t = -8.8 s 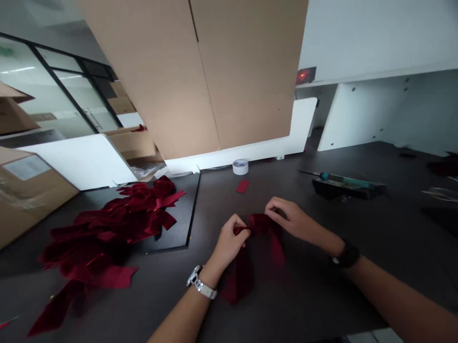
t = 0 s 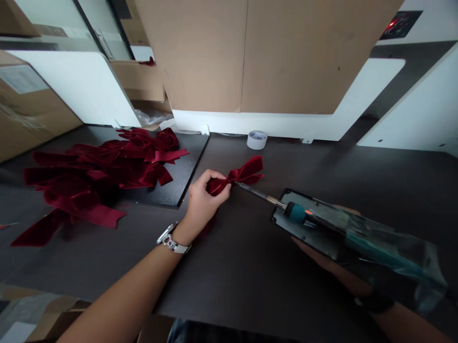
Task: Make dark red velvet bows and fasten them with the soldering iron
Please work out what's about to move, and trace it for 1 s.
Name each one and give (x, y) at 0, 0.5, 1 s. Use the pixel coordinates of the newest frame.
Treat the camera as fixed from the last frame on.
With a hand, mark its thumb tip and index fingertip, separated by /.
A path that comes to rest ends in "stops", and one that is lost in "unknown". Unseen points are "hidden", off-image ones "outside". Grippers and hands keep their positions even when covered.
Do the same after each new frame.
dark red velvet bow: (233, 179) (232, 181) (252, 197)
left hand: (228, 185)/(224, 183) (229, 188)/(227, 185) (249, 215)/(252, 212)

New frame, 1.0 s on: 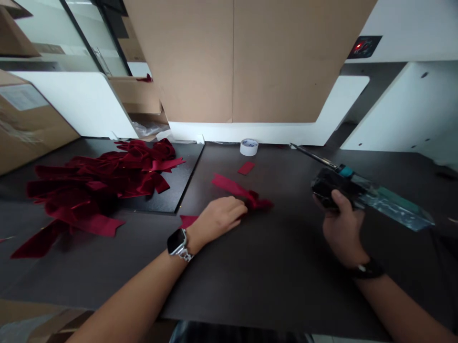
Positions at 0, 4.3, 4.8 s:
teal soldering iron on black base: (356, 189) (364, 196) (349, 192)
right hand: (333, 190)/(338, 185) (339, 206)/(341, 207) (247, 194)/(246, 181)

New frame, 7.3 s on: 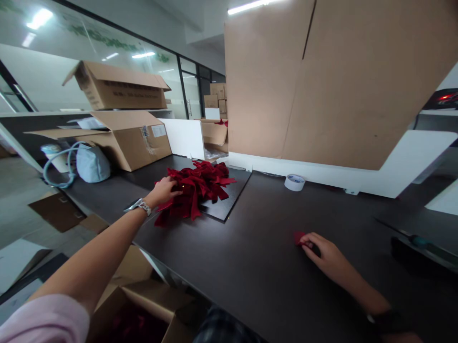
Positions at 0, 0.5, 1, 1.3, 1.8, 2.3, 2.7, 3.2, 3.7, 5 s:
short red velvet strip: (300, 238) (299, 238) (299, 238) (299, 238) (299, 238) (300, 237) (322, 234) (314, 232) (298, 236) (291, 235)
dark red velvet bow with gold tie: hidden hidden hidden hidden (196, 175) (215, 178) (299, 247) (298, 271) (284, 247) (284, 247)
left hand: (182, 193)/(177, 189) (189, 170)/(187, 165) (189, 193)/(197, 189) (194, 197)/(203, 185) (194, 174)/(197, 177) (219, 167)/(221, 170) (282, 222)/(281, 230) (296, 276)/(308, 276) (299, 253)/(295, 238) (295, 237)/(293, 240)
right hand: (304, 244)/(301, 247) (304, 244)/(301, 247) (302, 244)/(302, 248) (303, 245)/(301, 248) (303, 245)/(301, 248) (305, 242)/(302, 244) (318, 231)/(313, 226) (322, 226)/(318, 222) (301, 236)/(301, 228) (297, 244)/(297, 244)

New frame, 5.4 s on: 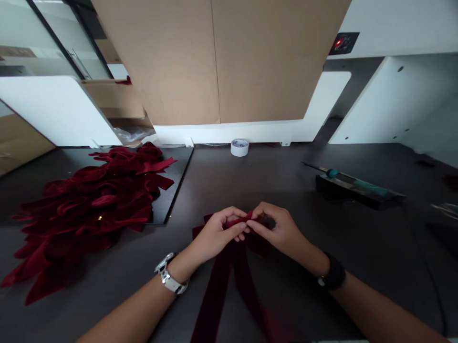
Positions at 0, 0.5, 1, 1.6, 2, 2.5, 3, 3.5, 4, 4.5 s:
short red velvet strip: (242, 219) (241, 215) (244, 217) (243, 219) (243, 219) (244, 219) (244, 215) (258, 215) (259, 215) (268, 200)
left hand: (251, 225)/(248, 221) (244, 219)/(239, 219) (242, 215)/(245, 212) (242, 216)/(241, 215) (243, 216)/(242, 218) (241, 215)/(240, 216) (237, 211)/(236, 213) (243, 215)/(242, 216) (243, 215)/(242, 217) (230, 233)/(233, 218)
right hand: (248, 222)/(252, 225) (251, 217)/(251, 206) (253, 212)/(250, 214) (250, 215)/(250, 222) (248, 221)/(246, 217) (251, 215)/(251, 219) (253, 210)/(255, 211) (245, 214)/(239, 218) (245, 217)/(248, 226) (258, 204)/(260, 198)

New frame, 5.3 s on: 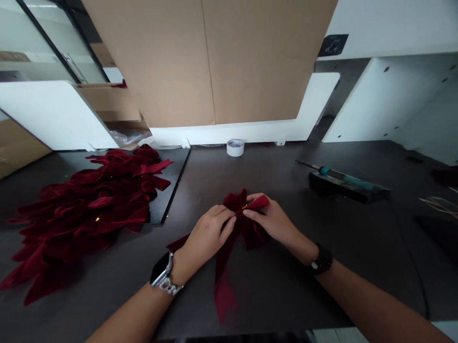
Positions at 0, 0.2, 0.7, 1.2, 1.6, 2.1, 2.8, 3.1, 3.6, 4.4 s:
short red velvet strip: (256, 203) (259, 201) (261, 199) (255, 208) (248, 203) (244, 207) (243, 207) (242, 208) (243, 208) (239, 216)
left hand: (235, 218)/(237, 219) (234, 215)/(239, 214) (235, 215)/(240, 209) (240, 216)/(239, 215) (239, 212)/(235, 219) (236, 211)/(228, 218) (234, 211)/(227, 215) (234, 212)/(225, 218) (234, 212)/(224, 217) (239, 217)/(233, 212)
right hand: (245, 211)/(246, 202) (246, 208)/(248, 200) (248, 202)/(249, 198) (243, 210)/(248, 204) (246, 205)/(247, 205) (243, 209)/(248, 210) (242, 211)/(250, 213) (243, 211)/(249, 212) (243, 212)/(252, 213) (238, 218)/(247, 222)

